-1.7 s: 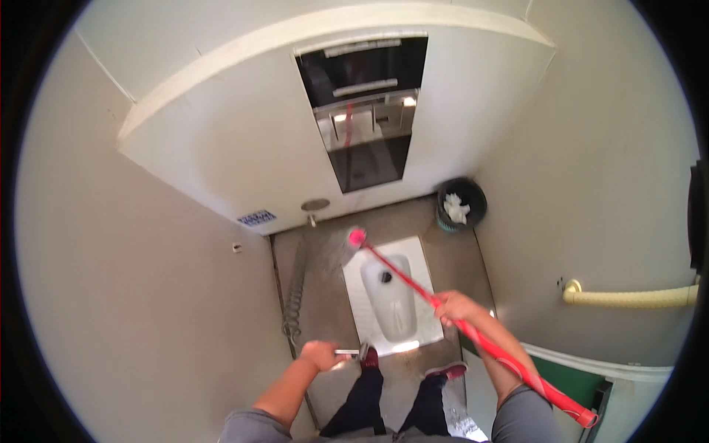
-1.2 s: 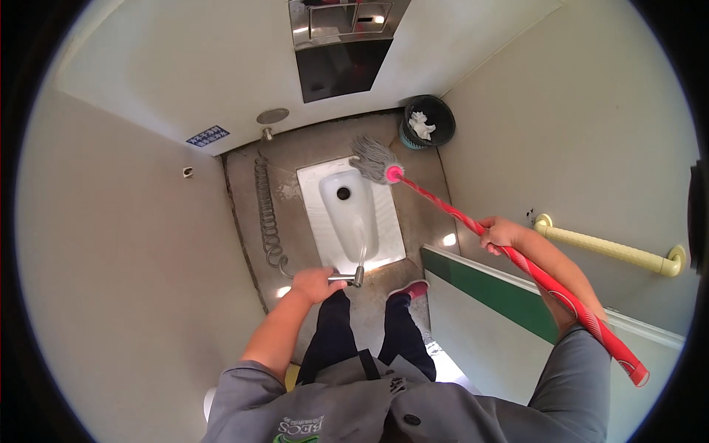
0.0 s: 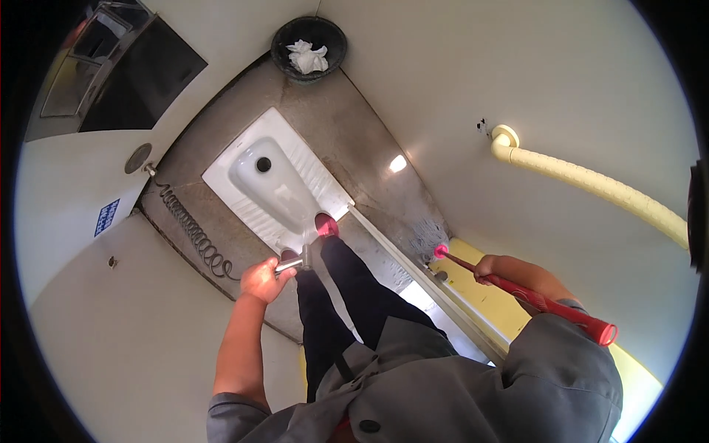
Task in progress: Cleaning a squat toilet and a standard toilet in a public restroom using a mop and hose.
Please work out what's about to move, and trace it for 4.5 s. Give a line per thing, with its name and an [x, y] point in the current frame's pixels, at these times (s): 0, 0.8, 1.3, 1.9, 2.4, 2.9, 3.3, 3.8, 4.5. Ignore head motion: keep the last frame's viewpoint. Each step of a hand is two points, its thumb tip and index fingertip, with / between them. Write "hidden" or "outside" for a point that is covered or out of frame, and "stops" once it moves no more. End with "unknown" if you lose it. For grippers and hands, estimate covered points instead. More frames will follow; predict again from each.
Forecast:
red-handled string mop: [487, 277] [483, 168] [489, 211] [496, 282] [468, 230] [356, 164] [338, 221] [375, 272] [418, 279]
metal spray nozzle with coiled hose: [291, 264] [294, 267] [293, 268] [294, 266] [291, 273] [287, 283] [291, 300] [301, 321] [315, 312]
left hand: [294, 273]/[275, 272] [296, 275]/[279, 271] [296, 277]/[278, 275] [297, 275]/[278, 272] [294, 280]/[277, 277] [289, 292]/[274, 291] [293, 308]/[279, 303] [302, 329]/[284, 321] [317, 320]/[299, 314]
right hand: [474, 281]/[479, 283] [521, 210]/[501, 179] [513, 240]/[494, 214] [480, 290]/[483, 290] [490, 244]/[475, 236] [384, 190]/[362, 163] [316, 228]/[310, 212] [381, 292]/[371, 257] [440, 309]/[426, 278]

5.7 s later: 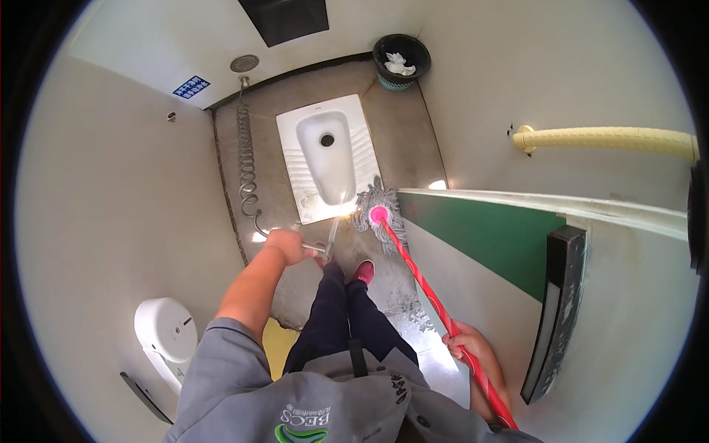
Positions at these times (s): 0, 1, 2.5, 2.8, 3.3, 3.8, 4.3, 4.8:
red-handled string mop: [429, 293] [388, 170] [349, 215] [345, 179] [360, 239] [352, 213] [328, 235] [288, 151]
metal spray nozzle with coiled hose: hidden [294, 244] [277, 239] [277, 237] [271, 238] [263, 233] [256, 226] [251, 227]
right hand: [452, 343]/[443, 323] [402, 198]/[397, 185] [366, 246]/[359, 233] [356, 193]/[350, 187] [385, 274]/[380, 262] [388, 272]/[378, 243] [376, 292]/[361, 269] [302, 171]/[294, 164]

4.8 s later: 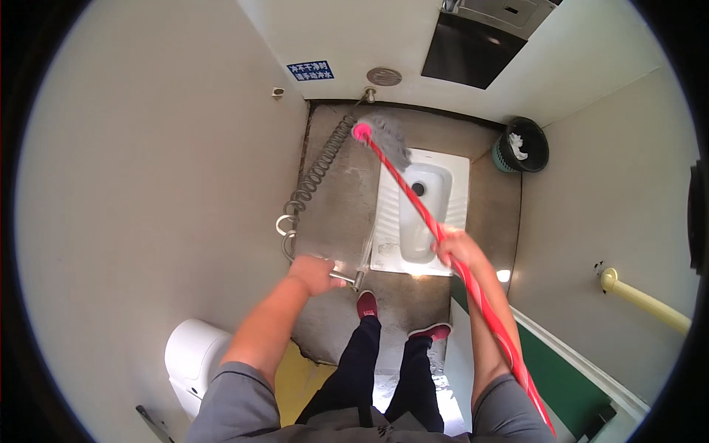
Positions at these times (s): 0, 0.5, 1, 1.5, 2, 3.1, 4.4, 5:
red-handled string mop: [430, 220] [420, 278] [406, 321] [403, 199] [386, 273] [420, 358] [451, 362] [472, 342]
metal spray nozzle with coiled hose: [345, 278] [327, 274] [325, 270] [316, 258] [308, 259] [323, 272] [358, 286] [351, 298]
left hand: [342, 283]/[327, 272] [324, 281]/[309, 270] [322, 280]/[307, 267] [313, 264]/[294, 254] [305, 265]/[288, 255] [320, 278]/[302, 267] [357, 290]/[342, 276] [349, 308]/[336, 287]
right hand: [439, 252]/[430, 237] [447, 334]/[436, 297] [447, 379]/[433, 363] [409, 218]/[400, 208] [414, 317]/[402, 298] [460, 402]/[454, 395] [474, 411]/[471, 406] [491, 412]/[492, 404]

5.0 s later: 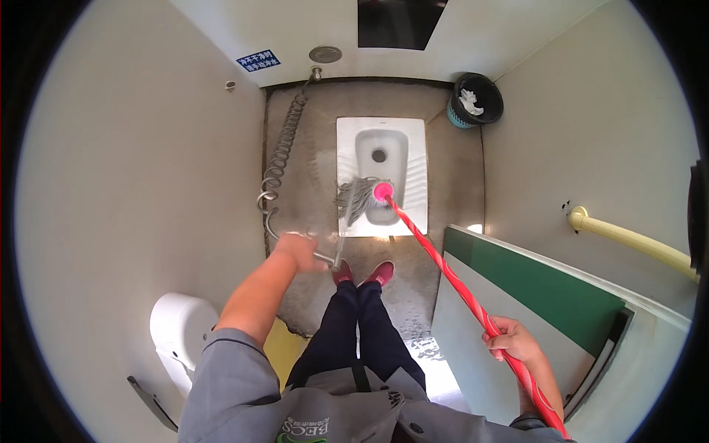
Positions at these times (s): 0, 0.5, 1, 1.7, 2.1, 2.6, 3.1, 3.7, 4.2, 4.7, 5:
red-handled string mop: [452, 277] [489, 251] [497, 256] [500, 254] [499, 255] [499, 253] [500, 255] [502, 255] [498, 250] stops
metal spray nozzle with coiled hose: [326, 258] [336, 261] [361, 255] [363, 250] [365, 257] [359, 240] [393, 258] [407, 254] [416, 211] [365, 198] [370, 189]
left hand: [325, 268]/[309, 249] [321, 263]/[319, 248] [348, 263]/[344, 243] [363, 250]/[349, 239] [366, 258]/[352, 246] [360, 241]/[344, 232] [393, 258]/[376, 248] [407, 256]/[389, 246] [414, 215]/[396, 208] [364, 202]/[347, 197] [367, 193]/[350, 189]
right hand: [489, 346]/[487, 338] [517, 345]/[516, 330] [517, 306]/[514, 295] stops

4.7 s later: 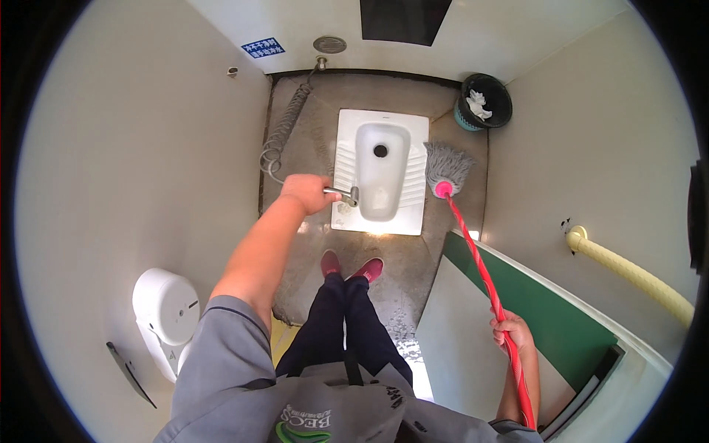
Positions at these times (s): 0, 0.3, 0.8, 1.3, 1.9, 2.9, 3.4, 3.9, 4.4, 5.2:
red-handled string mop: [480, 264] [480, 263] [480, 262] [481, 262] [481, 262] [462, 233] [450, 206] [447, 203] [440, 199] [442, 206]
metal spray nozzle with coiled hose: [342, 194] [347, 184] [343, 171] [370, 220] [343, 265] [296, 141] [232, 60] [219, 49] [226, 58] [223, 69]
left hand: [339, 197]/[325, 191] [343, 189]/[328, 183] [340, 175]/[324, 171] [366, 223]/[353, 213] [344, 268]/[333, 257] [300, 144]/[299, 135] [243, 71]/[241, 62] [232, 52]/[229, 51] [231, 61]/[230, 61] [223, 71]/[227, 71]

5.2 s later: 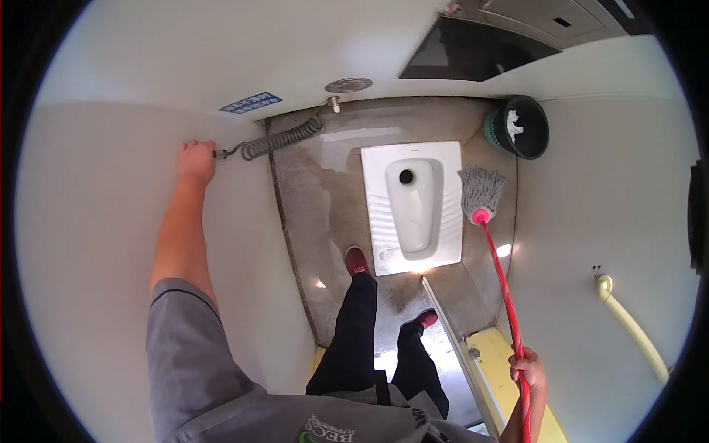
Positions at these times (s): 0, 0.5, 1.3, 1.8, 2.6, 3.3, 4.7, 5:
red-handled string mop: [505, 290] [512, 308] [559, 351] [498, 426] outside outside outside outside
metal spray nozzle with coiled hose: [205, 153] [209, 160] [216, 173] stops
white and green stall door: [465, 360] [465, 360] [465, 360] [465, 360] [465, 360] [465, 360] [546, 347] [553, 339]
left hand: [207, 158]/[212, 154] [240, 163]/[245, 120] outside outside outside outside outside outside
right hand: [514, 365]/[514, 348] [514, 366]/[512, 351] [542, 330]/[544, 327] [487, 360]/[485, 338] [427, 417]/[433, 415] [419, 433]/[424, 429] [497, 404]/[503, 402] [502, 384]/[509, 379]

